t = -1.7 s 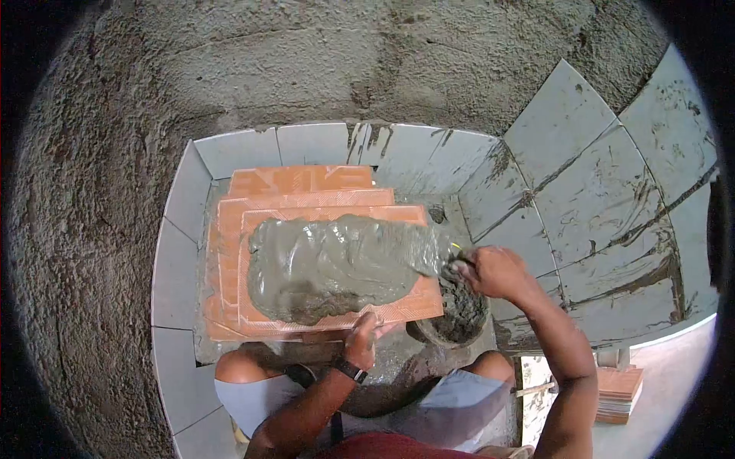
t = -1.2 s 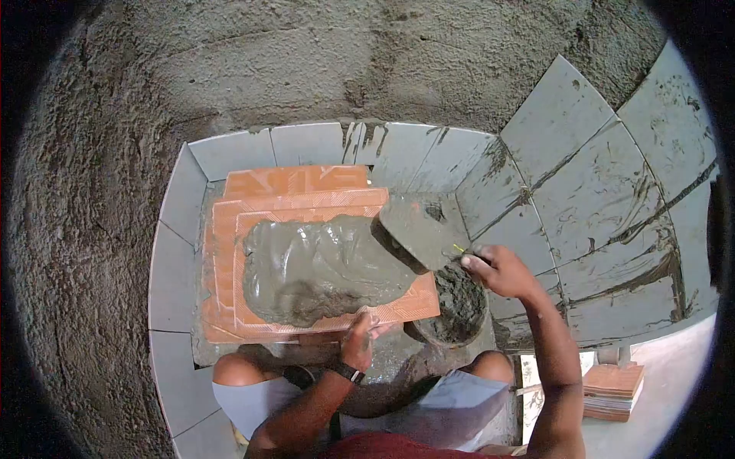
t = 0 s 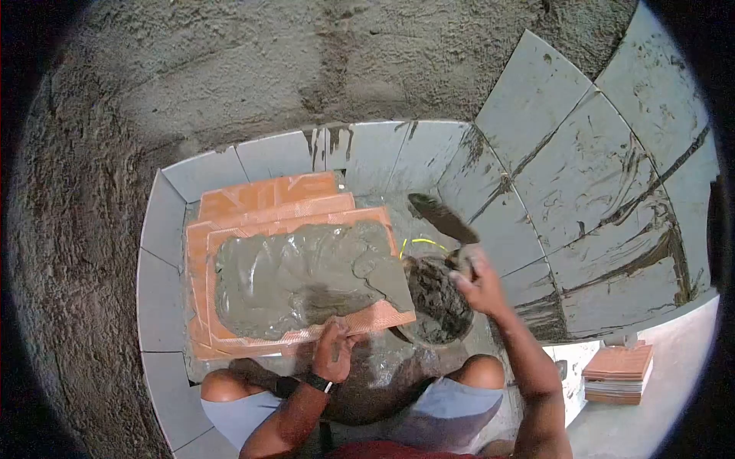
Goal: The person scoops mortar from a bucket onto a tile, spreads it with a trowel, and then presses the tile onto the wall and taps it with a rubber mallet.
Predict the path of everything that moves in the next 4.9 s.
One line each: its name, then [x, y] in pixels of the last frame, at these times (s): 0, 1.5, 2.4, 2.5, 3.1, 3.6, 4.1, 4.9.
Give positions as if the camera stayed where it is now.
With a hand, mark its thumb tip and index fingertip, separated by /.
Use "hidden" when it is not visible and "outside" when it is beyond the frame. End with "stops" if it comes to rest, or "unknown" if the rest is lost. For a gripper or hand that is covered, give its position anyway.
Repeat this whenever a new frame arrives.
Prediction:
large ceramic tile with mortared orange back: [308, 282] [315, 282] [306, 283] [305, 282] [301, 282] stops
mortar-covered trowel: [446, 221] [434, 296] [422, 255] [404, 251] [443, 301] [394, 267] [369, 268] [387, 283]
right hand: [456, 276]/[463, 258] [449, 315]/[452, 314] [457, 295]/[464, 275] [433, 287]/[440, 265] [457, 309]/[460, 293] [430, 288]/[441, 303] [412, 283]/[429, 282] [443, 294]/[460, 287]

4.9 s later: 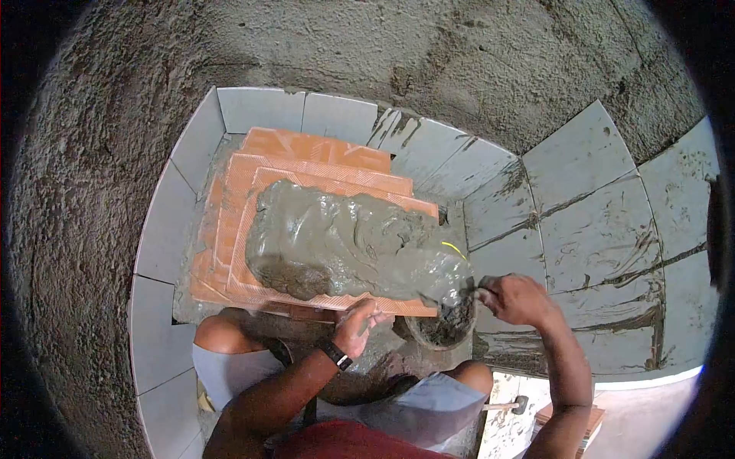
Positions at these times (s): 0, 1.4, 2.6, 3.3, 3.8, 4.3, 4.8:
mortar-covered trowel: [430, 273] [367, 223] [428, 256] [448, 226] [453, 250] [459, 314] hidden
left hand: [370, 304]/[371, 302] [383, 306]/[394, 305] [372, 305]/[378, 305] [369, 304]/[378, 304] [361, 302]/[364, 304] [368, 303]/[371, 304] [375, 307]/[378, 305]
right hand: [480, 297]/[491, 295] [406, 242]/[423, 245] [467, 283]/[475, 287] [476, 257]/[478, 272] [483, 278]/[482, 291] [469, 311]/[474, 313] [427, 200]/[426, 209]

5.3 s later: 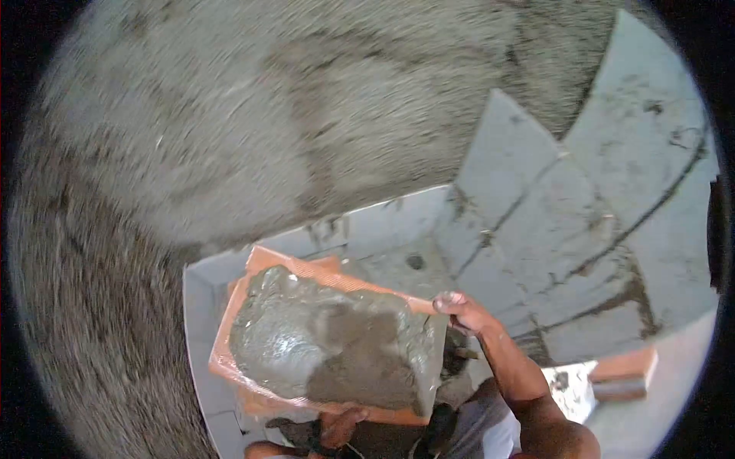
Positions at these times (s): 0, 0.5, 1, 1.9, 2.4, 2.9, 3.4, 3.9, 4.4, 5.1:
large ceramic tile with mortared orange back: [331, 339] [589, 232] hidden hidden [496, 91] [493, 120] [516, 100] [556, 43] [561, 45] [565, 50]

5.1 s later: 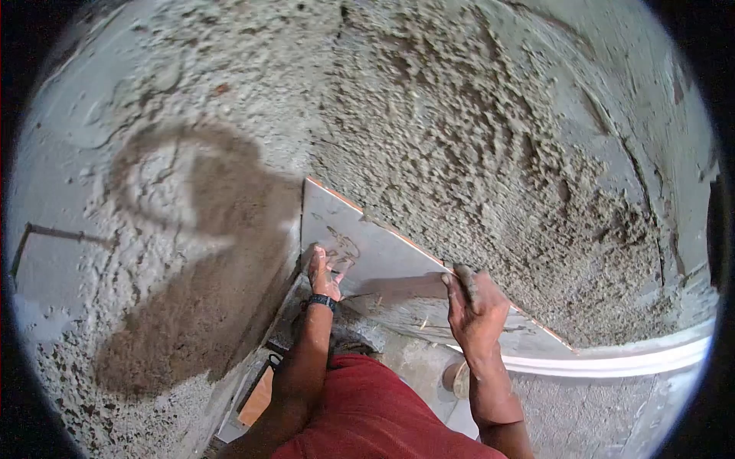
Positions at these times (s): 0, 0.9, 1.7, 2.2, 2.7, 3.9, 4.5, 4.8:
large ceramic tile with mortared orange back: [370, 259] [367, 254] [365, 251] [365, 252] [366, 250] [360, 250] [355, 243] [349, 239]
left hand: [315, 248]/[320, 247] [316, 247]/[317, 248] [316, 248]/[316, 247] [317, 247]/[316, 246] [323, 246]/[316, 248] [333, 252]/[313, 250] stops
right hand: [452, 281]/[458, 273] [451, 274]/[457, 268] [447, 273]/[455, 265] [449, 271]/[456, 269] [449, 272]/[458, 271] [454, 278]/[453, 267] [497, 300]/[505, 288] [474, 296]/[475, 279]

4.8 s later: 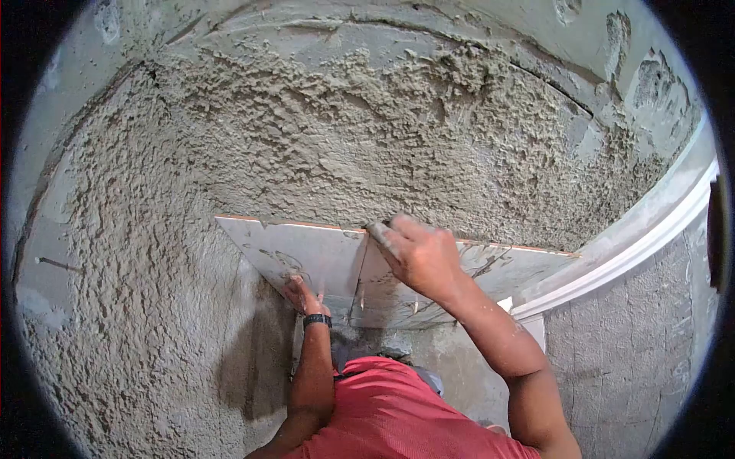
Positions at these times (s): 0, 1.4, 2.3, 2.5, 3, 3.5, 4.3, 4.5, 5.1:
left hand: [296, 274]/[284, 285] [299, 275]/[284, 287] [297, 276]/[284, 286] [302, 277]/[293, 288] [309, 277]/[298, 290] [308, 275]/[296, 291] [325, 264]/[266, 270] [335, 260]/[266, 260] [351, 265]/[269, 248]
right hand: [393, 247]/[383, 231] [383, 237]/[372, 229] [376, 250]/[374, 244] [374, 248]/[372, 241] [382, 239]/[375, 235] [382, 235]/[380, 232] [371, 238]/[387, 238] stops

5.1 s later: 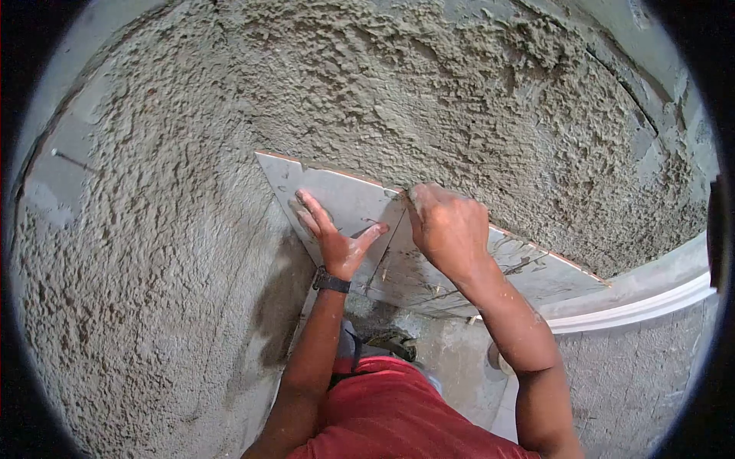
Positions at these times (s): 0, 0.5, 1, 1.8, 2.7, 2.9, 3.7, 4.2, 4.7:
large ceramic tile with mortared orange back: [333, 218] [336, 214] [355, 225] [334, 211] [322, 199] [345, 204] [335, 216] stops
rubber mallet with wooden handle: hidden hidden hidden [483, 297] [483, 305] [487, 338] [387, 302] [377, 283] [373, 286]
left hand: [384, 229]/[303, 194] [390, 231]/[311, 203] [367, 231]/[320, 208] [350, 225]/[305, 200] [323, 216]/[291, 193] [352, 227]/[311, 206] [361, 236]/[299, 222] [361, 236]/[301, 222] [342, 227]/[296, 219]
right hand: [415, 206]/[424, 202] [409, 246]/[421, 232] [451, 369]/[453, 369] [467, 313]/[476, 318] [469, 316]/[469, 318] [466, 357]/[472, 358] [414, 322]/[428, 311] [402, 305]/[416, 297] [406, 308]/[420, 297]

